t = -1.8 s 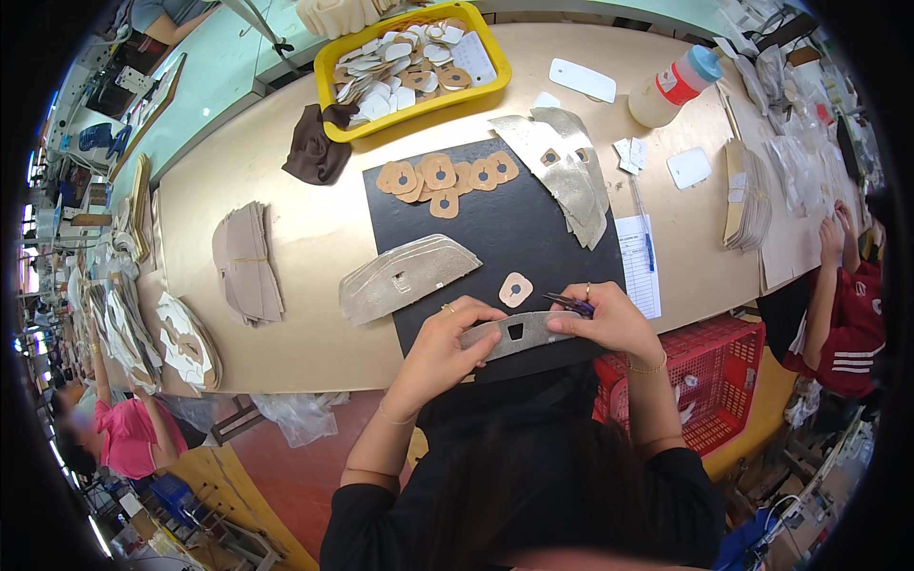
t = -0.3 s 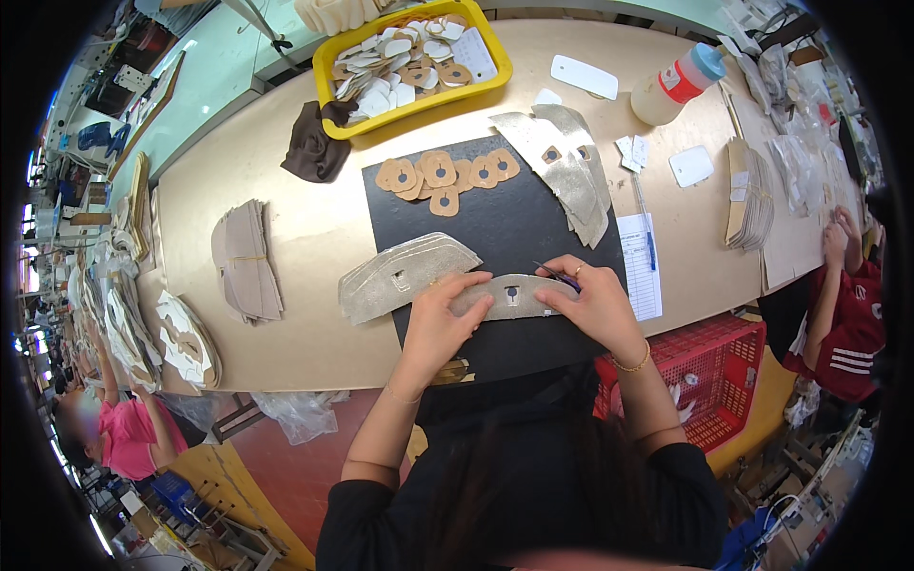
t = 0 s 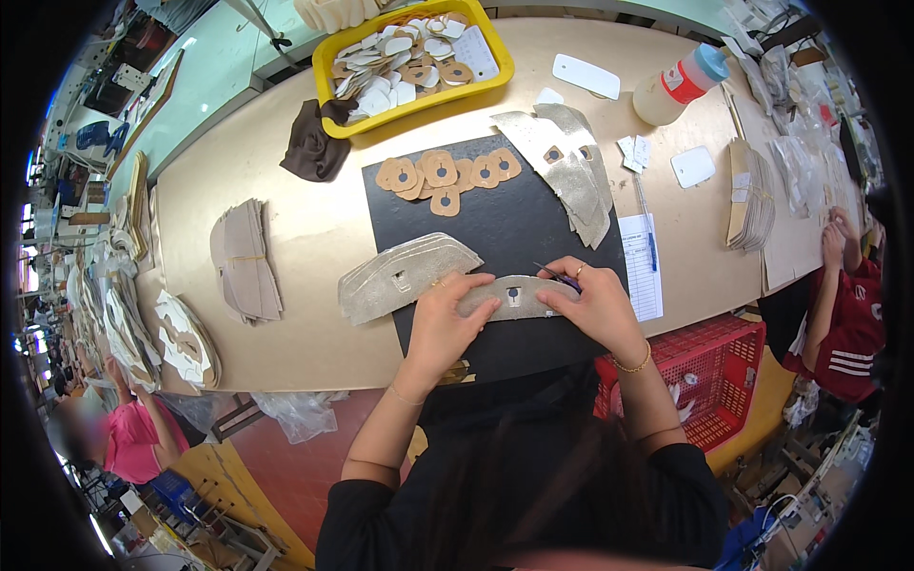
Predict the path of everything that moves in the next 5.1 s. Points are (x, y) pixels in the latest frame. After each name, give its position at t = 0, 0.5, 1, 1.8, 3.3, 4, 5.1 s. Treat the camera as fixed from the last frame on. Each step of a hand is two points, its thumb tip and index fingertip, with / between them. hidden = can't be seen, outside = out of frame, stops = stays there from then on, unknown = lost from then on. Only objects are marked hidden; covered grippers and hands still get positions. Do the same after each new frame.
purple thread snips: (560, 277) (559, 275) (557, 274) (554, 272) (589, 276) (565, 254) (532, 305)
curved metallic leather piece: (516, 295) (516, 295) (516, 294) (515, 294) (523, 290) (557, 158) (557, 158)
curved metallic leather piece: (406, 278) (406, 278) (406, 278) (406, 278) (406, 278) (430, 283) (481, 327)
left hand: (496, 304)/(490, 280) (497, 303)/(491, 281) (498, 302)/(490, 282) (496, 299)/(488, 279) (460, 315)/(463, 286) (409, 299)/(397, 295) (469, 317)/(482, 312)
right hand: (541, 293)/(545, 276) (542, 292)/(545, 274) (541, 290)/(546, 272) (540, 288)/(546, 272) (562, 290)/(560, 267) (528, 266)/(537, 230) (513, 325)/(517, 289)

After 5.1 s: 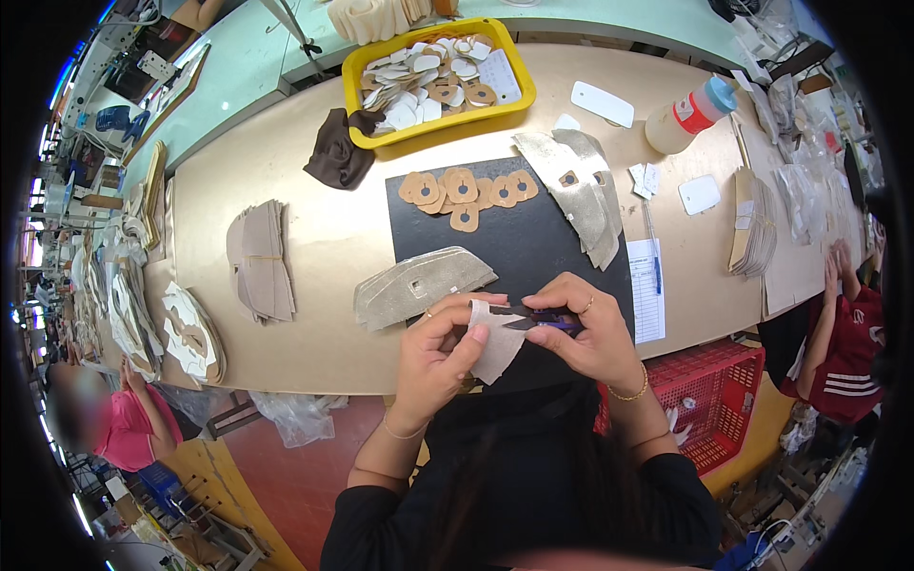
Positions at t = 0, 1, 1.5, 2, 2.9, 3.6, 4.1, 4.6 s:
purple thread snips: (543, 320) (543, 319) (545, 320) (550, 315) (555, 321) (550, 320) (550, 316) (542, 193)
curved metallic leather piece: (494, 338) (502, 336) (504, 336) (510, 336) (515, 335) (516, 334) (519, 333) (512, 306)
left hand: (484, 327)/(496, 323) (492, 324)/(505, 318) (497, 326)/(509, 317) (500, 330)/(510, 319) (494, 344)/(512, 331) (501, 343)/(514, 330) (504, 344)/(514, 329) (501, 343)/(492, 294)
right hand: (524, 337)/(529, 304) (530, 332)/(539, 309) (530, 332)/(539, 310) (533, 327)/(539, 306) (542, 335)/(545, 312) (538, 335)/(538, 312) (538, 327)/(540, 308) (517, 208)/(522, 179)

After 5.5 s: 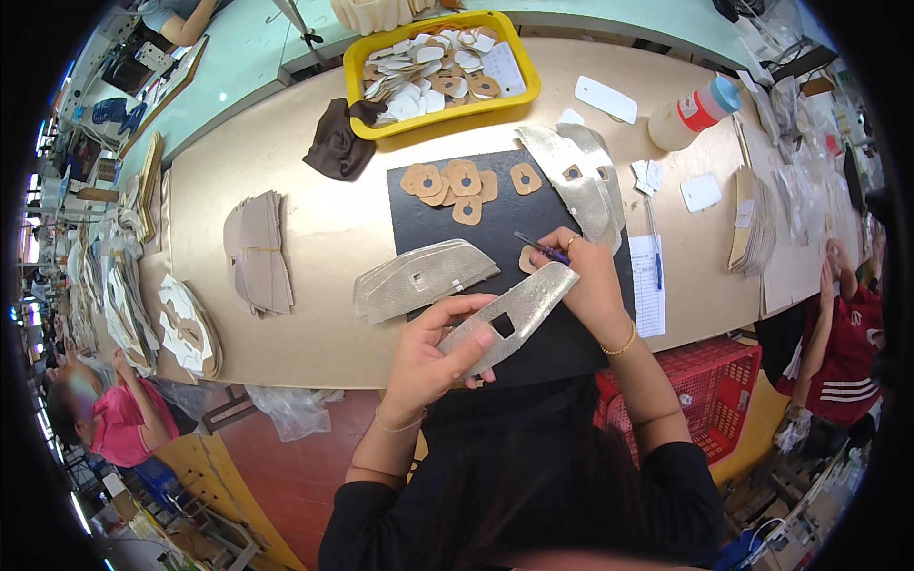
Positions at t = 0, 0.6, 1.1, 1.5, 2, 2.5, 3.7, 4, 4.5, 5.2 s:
purple thread snips: (546, 250) (540, 277) (585, 301) (581, 282) (577, 278) hidden (570, 283) stops
curved metallic leather piece: (510, 317) (531, 382) (530, 338) (529, 295) stops
tan keyhole patch: (530, 258) (526, 292) stops
left hand: (490, 338)/(488, 299) (510, 395)/(531, 376) (516, 345)/(526, 325) (510, 306)/(504, 282) (511, 304)/(502, 280) (511, 304)/(501, 279) (512, 306)/(502, 284) (511, 303)/(500, 285) (513, 295)/(498, 278) (509, 326)/(525, 299)
right hand: (532, 256)/(540, 251) (531, 281)/(543, 274) (558, 327)/(574, 310) (556, 294)/(579, 287) (554, 292)/(576, 284) unknown

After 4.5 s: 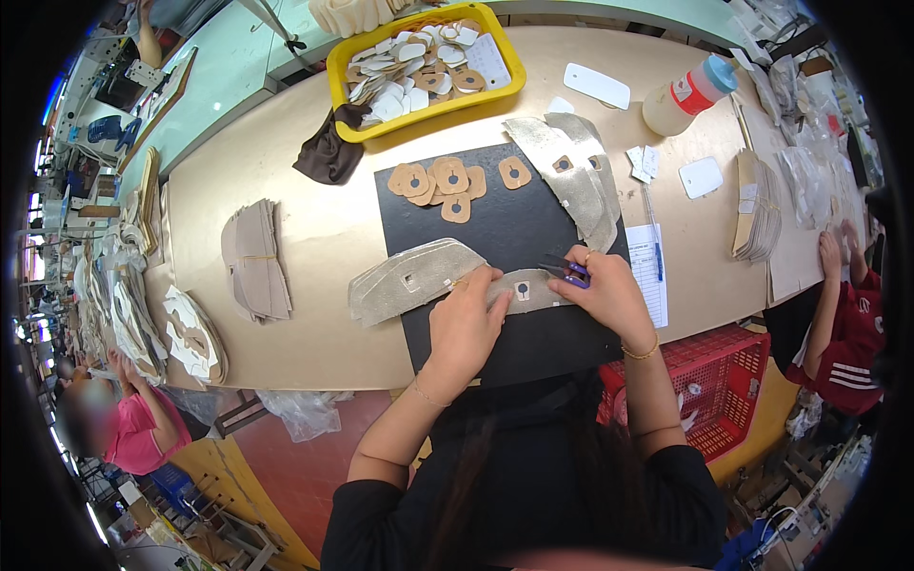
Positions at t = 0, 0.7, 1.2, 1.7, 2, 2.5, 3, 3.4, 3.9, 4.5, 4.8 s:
purple thread snips: (568, 271) (566, 272) (570, 275) (630, 255) (643, 210) (563, 272) (577, 323) (559, 297) (543, 318) stops
curved metallic leather piece: (524, 290) (525, 290) (522, 290) (545, 260) (566, 152) stops
curved metallic leather piece: (413, 280) (413, 280) (413, 280) (413, 280) (421, 274) (489, 311) (500, 327) stops
tan keyhole patch: (523, 290) (523, 290) (535, 275) (548, 260) hidden hidden hidden hidden hidden hidden hidden
left hand: (509, 291)/(493, 275) (506, 322)/(521, 295) (510, 330)/(527, 301) (463, 315)/(457, 284) (419, 295)/(394, 271) (468, 327)/(456, 320) (475, 318)/(484, 294) (486, 316)/(498, 303) (487, 318)/(501, 307) (492, 318)/(509, 309) (494, 320)/(510, 314)
right hand: (551, 282)/(573, 274) (551, 285)/(573, 273) (555, 284)/(574, 273) (602, 265)/(606, 239) (615, 214)/(627, 191) (530, 291)/(526, 261) (531, 356)/(525, 310) (530, 327)/(538, 278) (530, 337)/(535, 305) stops

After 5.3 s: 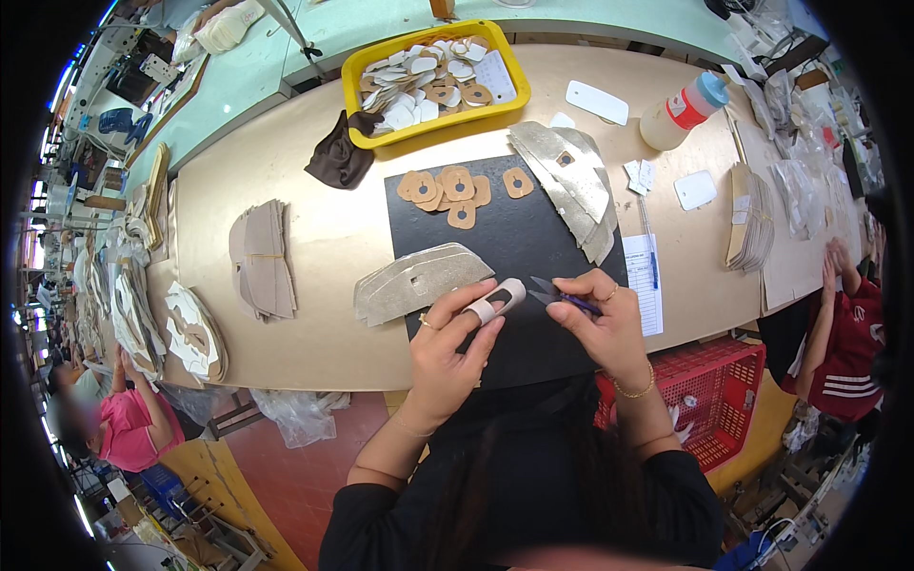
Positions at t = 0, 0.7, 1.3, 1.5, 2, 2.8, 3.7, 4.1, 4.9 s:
purple thread snips: (564, 297) (550, 309) (544, 320) (544, 320) (572, 294) (531, 193) (502, 307) (514, 301) (579, 311)
curved metallic leather piece: (496, 301) (500, 307) (509, 326) (509, 326) (505, 326) (495, 312) (534, 397) (532, 390) (519, 349)
tan keyhole patch: (518, 183) (518, 183) (518, 183) (518, 183) (518, 183) (515, 195) (514, 309) (518, 309) (519, 303)
left hand: (499, 322)/(497, 306) (495, 326)/(499, 311) (499, 338)/(503, 327) (501, 339)/(504, 326) (492, 331)/(507, 320) (481, 337)/(474, 294) (528, 404)/(545, 390) (524, 399)/(541, 381) (504, 357)/(509, 343)
right hand: (543, 308)/(554, 285) (535, 322)/(542, 296) (536, 332)/(537, 308) (536, 332)/(540, 309) (542, 302)/(551, 275) (517, 204)/(519, 191) (514, 311)/(501, 300) (516, 311)/(505, 291) (548, 339)/(568, 311)

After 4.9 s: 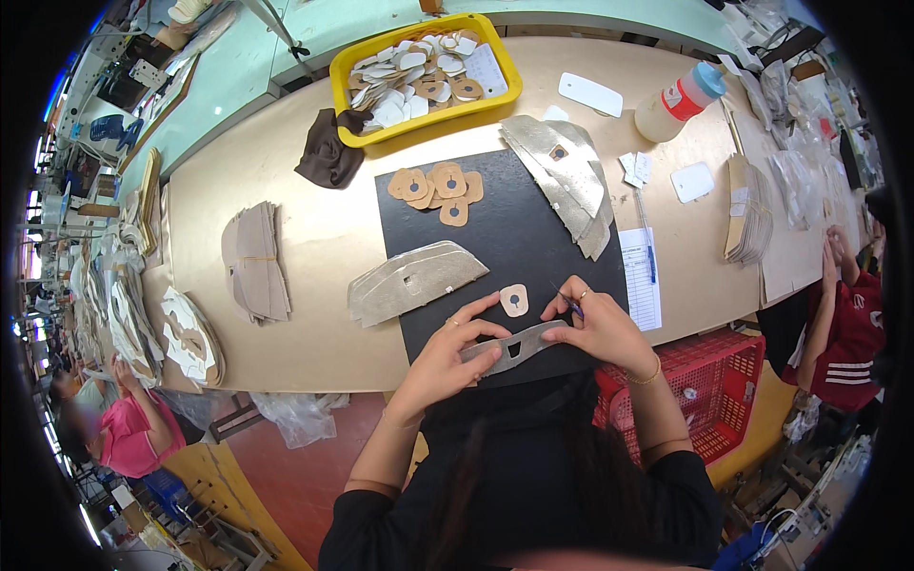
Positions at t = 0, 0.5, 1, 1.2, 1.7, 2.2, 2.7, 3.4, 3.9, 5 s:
purple thread snips: (576, 307) (563, 318) (563, 307) (561, 307) (568, 287) (571, 283) (571, 282) (570, 283) (567, 285) hidden
curved metallic leather piece: (516, 347) (519, 342) (519, 341) (517, 341) (516, 323) (517, 304) stops
left hand: (501, 356)/(506, 341) (501, 347)/(507, 331) (502, 346)/(503, 328) (501, 348)/(502, 330) (499, 330)/(489, 303) (500, 306)/(492, 289) stops
right hand: (545, 336)/(565, 307) (550, 329)/(558, 315) (550, 317)/(552, 308) (546, 316)/(546, 306) (548, 303)/(553, 297) (545, 295)/(552, 282) stops

